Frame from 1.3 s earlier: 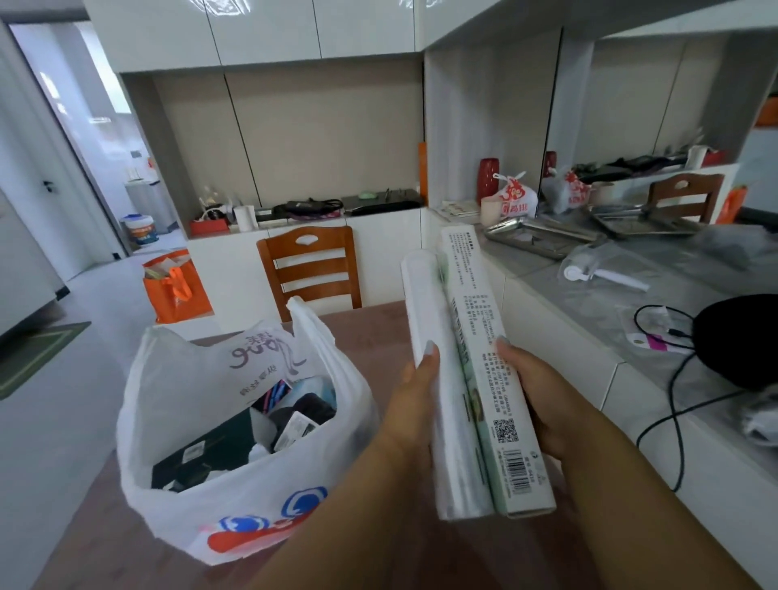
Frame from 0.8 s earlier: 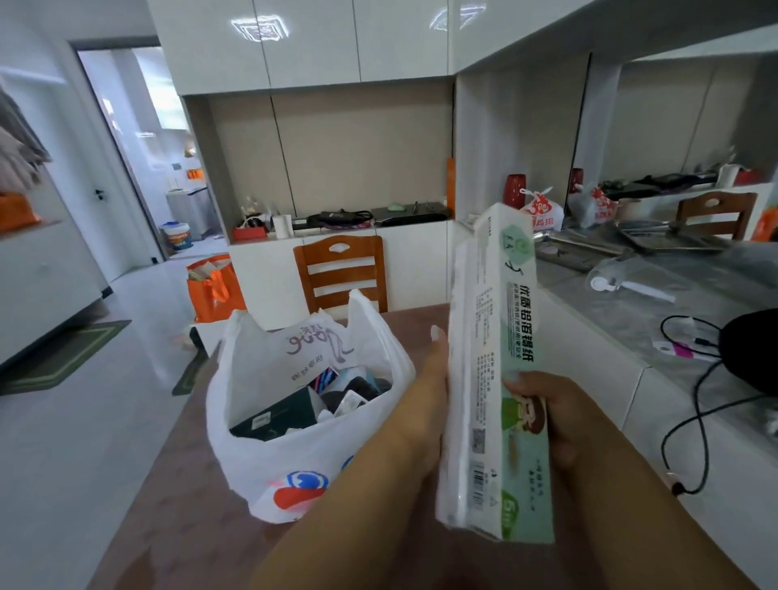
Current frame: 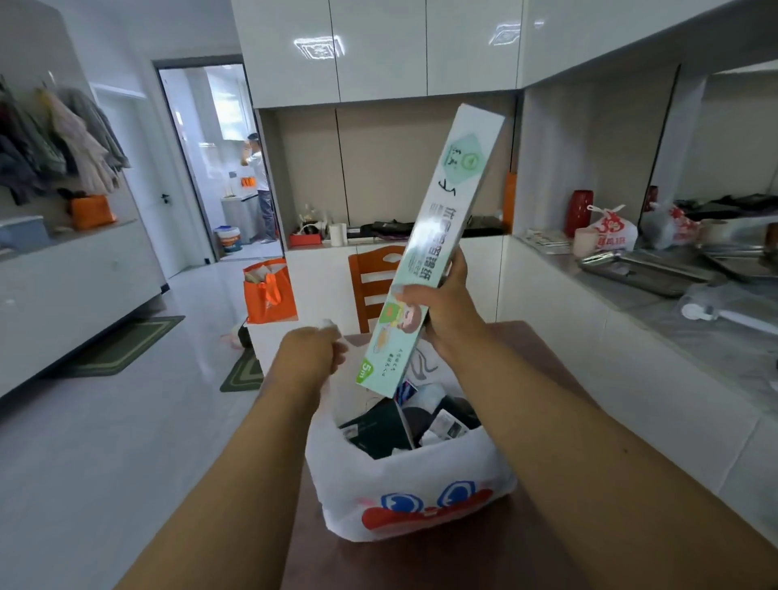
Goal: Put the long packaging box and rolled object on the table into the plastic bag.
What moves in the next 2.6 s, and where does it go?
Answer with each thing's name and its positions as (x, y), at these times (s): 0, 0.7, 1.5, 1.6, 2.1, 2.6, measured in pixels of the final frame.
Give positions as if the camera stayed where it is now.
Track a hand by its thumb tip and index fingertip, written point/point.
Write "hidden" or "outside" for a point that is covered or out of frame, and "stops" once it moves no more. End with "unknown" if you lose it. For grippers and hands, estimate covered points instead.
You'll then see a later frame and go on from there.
long green-white box with white plastic-wrapped roll: (430, 249) (400, 354) (423, 389) (423, 389) (422, 394) (452, 370)
white plastic bag with cartoon face: (407, 456) (414, 437) (417, 433) (417, 435) (416, 434) (455, 400)
left hand: (332, 328)/(340, 343) (283, 291)/(315, 314) (320, 280)/(343, 309) (321, 284)/(345, 311) (317, 288)/(334, 313) (357, 264)/(366, 283)
right hand: (390, 295)/(425, 239) (443, 392)/(416, 313) (486, 332)/(499, 337) (474, 357)/(489, 354) (502, 295)/(497, 297) (528, 253)/(529, 246)

